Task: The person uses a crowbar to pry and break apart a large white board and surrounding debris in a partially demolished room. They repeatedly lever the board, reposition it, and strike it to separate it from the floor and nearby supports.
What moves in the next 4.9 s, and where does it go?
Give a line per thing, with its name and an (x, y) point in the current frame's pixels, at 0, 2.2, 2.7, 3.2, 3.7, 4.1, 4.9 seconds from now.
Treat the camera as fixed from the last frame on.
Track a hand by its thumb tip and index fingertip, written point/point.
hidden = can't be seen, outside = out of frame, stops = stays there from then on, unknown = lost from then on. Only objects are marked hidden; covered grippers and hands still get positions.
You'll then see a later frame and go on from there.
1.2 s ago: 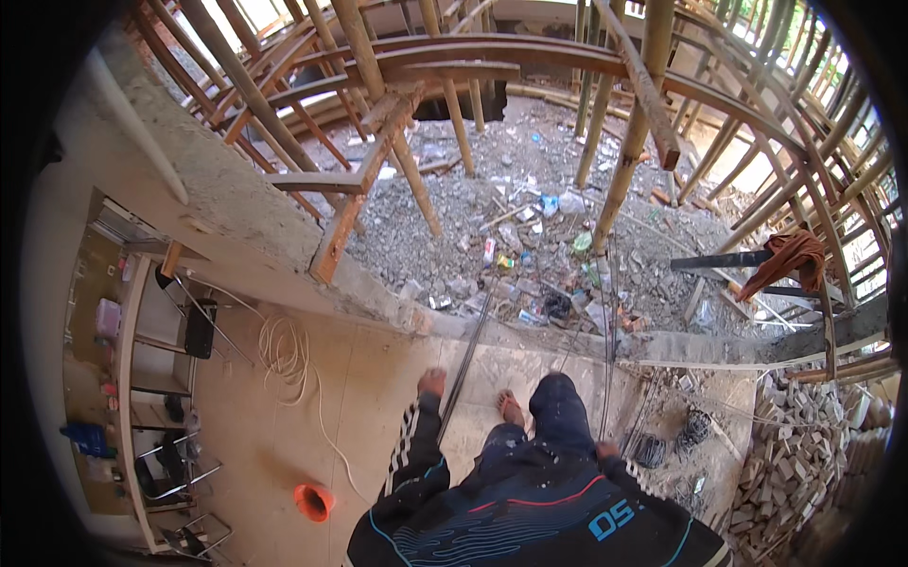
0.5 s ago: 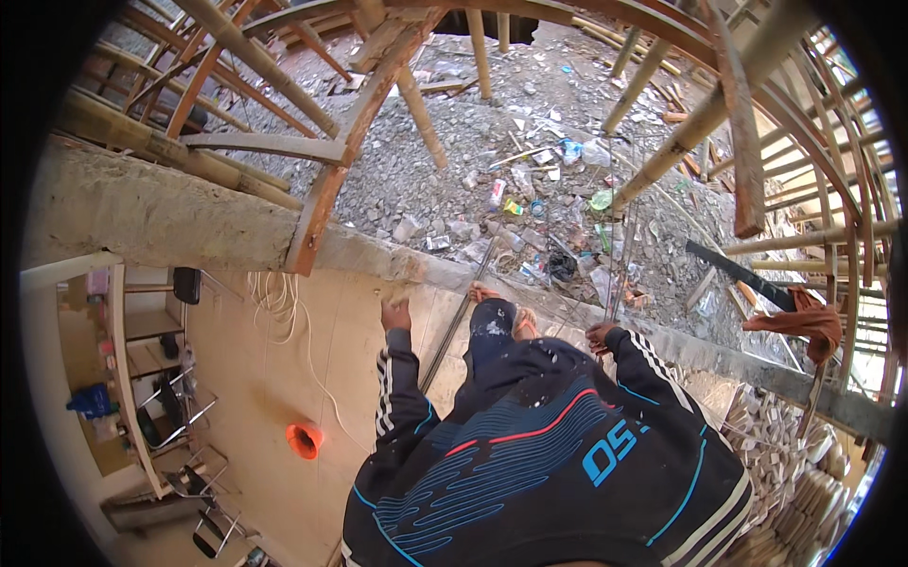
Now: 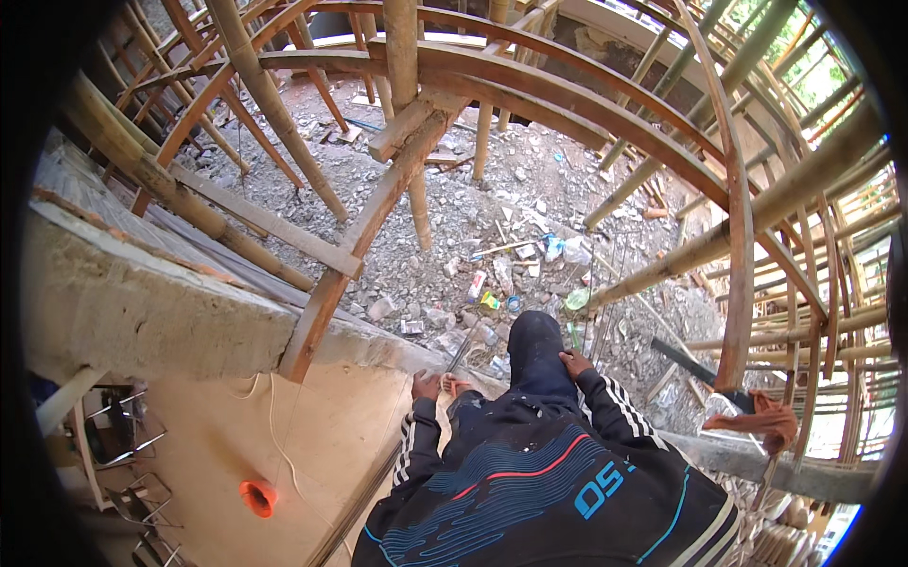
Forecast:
right hand: (558, 355)/(563, 354) (530, 253)/(536, 237) (485, 99)/(487, 89) (501, 103)/(508, 97) (524, 119)/(525, 118) (523, 135)/(529, 135) (470, 145)/(481, 149)

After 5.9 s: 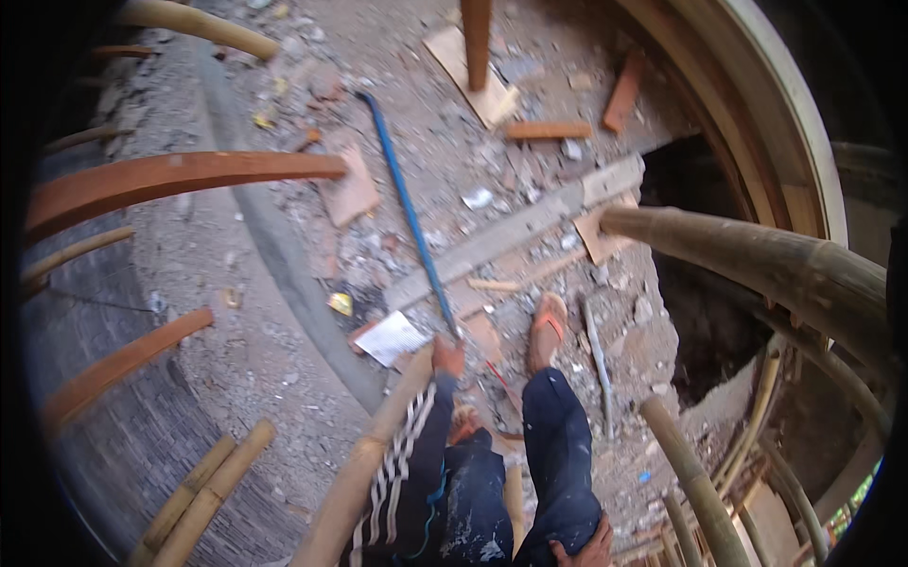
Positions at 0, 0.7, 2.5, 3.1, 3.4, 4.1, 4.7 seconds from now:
blue crowbar: (411, 217) (398, 204) (215, 92) (251, 92) (242, 69) outside outside
left hand: (459, 335)/(429, 331) (470, 313)/(462, 316) (162, 88)/(182, 59) (194, 82)/(212, 75) (219, 36)/(224, 36) outside unknown
right hand: (555, 542)/(608, 509) (597, 530)/(652, 483) (360, 113)/(406, 80) (353, 35)/(393, 35) outside outside outside

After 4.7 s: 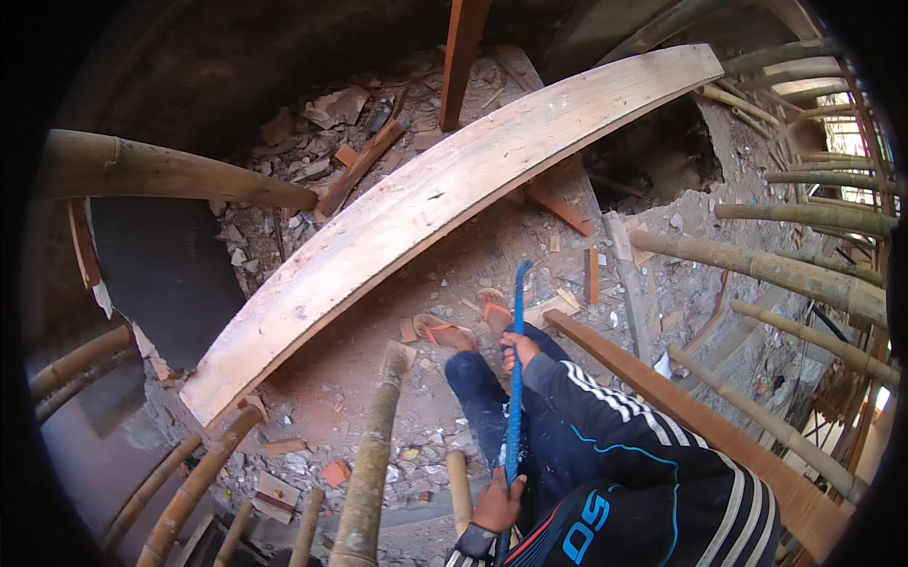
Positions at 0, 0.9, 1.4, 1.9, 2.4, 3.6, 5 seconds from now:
blue crowbar: (515, 404) (646, 308) (693, 320) (663, 353) (644, 409) (614, 431) (612, 458)
large white wooden board: (426, 201) (426, 201) (466, 184) (475, 214) (443, 220) (458, 262) (416, 286)
left hand: (526, 478)/(506, 471) (406, 292)/(396, 280) (356, 245)/(322, 246) (381, 276)/(340, 278) (380, 256)/(341, 256) (432, 339)/(413, 338) (421, 354)/(412, 344)
right hand: (503, 333)/(507, 343) (677, 234)/(670, 220) (674, 296)/(669, 285) (641, 332)/(636, 325) (625, 386)/(617, 381) (587, 415)/(578, 413) (592, 443)/(586, 440)

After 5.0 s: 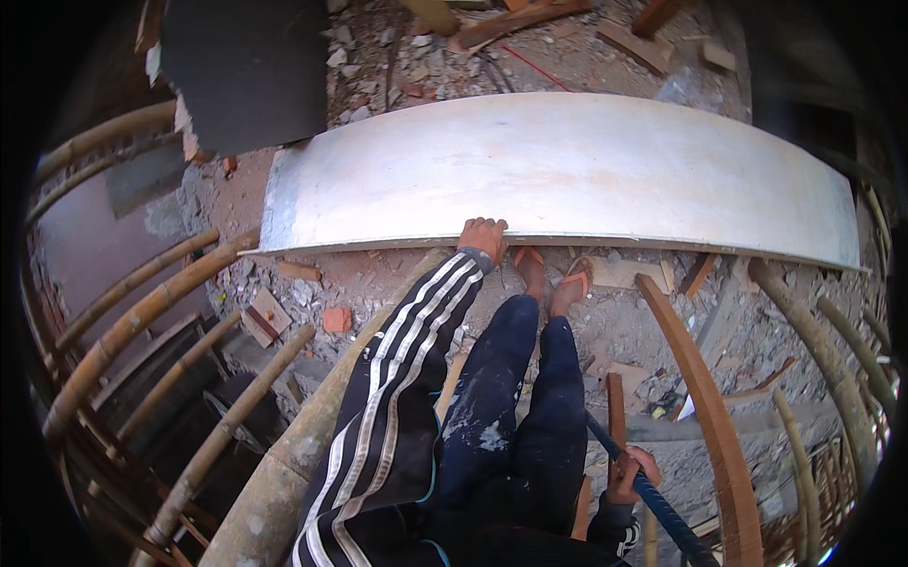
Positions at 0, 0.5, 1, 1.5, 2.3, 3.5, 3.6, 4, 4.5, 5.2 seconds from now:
blue crowbar: (641, 485) (656, 483) (623, 502) (605, 510) (629, 493) (724, 417) (706, 416) (569, 471) (535, 481) (463, 484)
large white wooden board: (546, 167) (561, 172) (580, 170) (583, 159) (581, 150) (540, 155) stops
left hand: (506, 244)/(502, 228) (480, 250)/(462, 240) (493, 243)/(477, 238) (488, 239)/(474, 230) (494, 237)/(487, 223) (682, 384)/(654, 387) (651, 376)/(628, 378) (542, 408)/(521, 412) (519, 427)/(506, 415) (466, 435)/(456, 429)
right hand: (634, 457)/(631, 450) (647, 451)/(644, 445) (614, 464)/(611, 458) (599, 480)/(593, 473) (625, 457)/(619, 450) (838, 458)/(830, 406) (823, 464)/(808, 422) outside/(553, 544) (463, 541)/(470, 529) (442, 478)/(455, 471)

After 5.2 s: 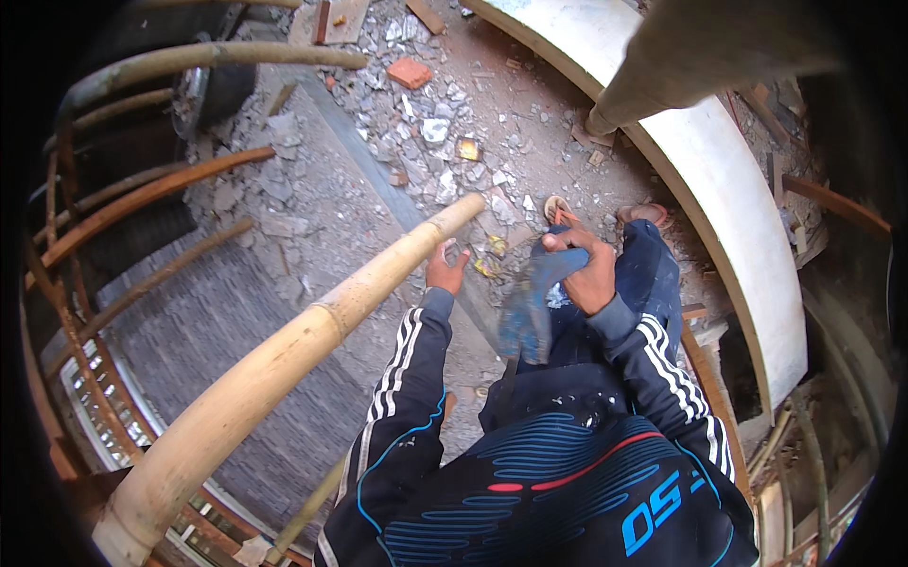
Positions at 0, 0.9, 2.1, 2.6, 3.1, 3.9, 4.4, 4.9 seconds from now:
blue crowbar: (556, 266) (530, 128) outside outside outside outside outside outside
left hand: (467, 252)/(452, 240) (436, 244)/(440, 239) outside outside outside outside outside outside
right hand: (546, 241)/(553, 247) (512, 100)/(504, 129) unknown

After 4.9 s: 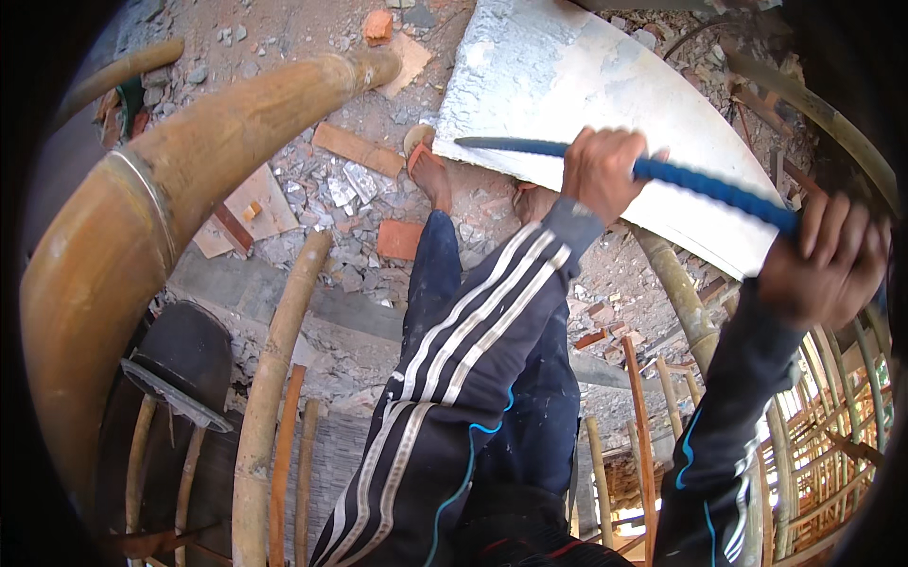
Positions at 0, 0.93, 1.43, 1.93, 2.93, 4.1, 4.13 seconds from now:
blue crowbar: (667, 172) (622, 257) (700, 177) (625, 139) (531, 358) (444, 340) (443, 337)
left hand: (668, 164)/(631, 164) (627, 218)/(599, 232) (727, 154)/(692, 161) (606, 141)/(582, 137) (524, 304)/(517, 264) (438, 314)/(424, 266) (441, 310)/(429, 267)
right hand: (875, 245)/(876, 242) (825, 479)/(812, 463) unknown

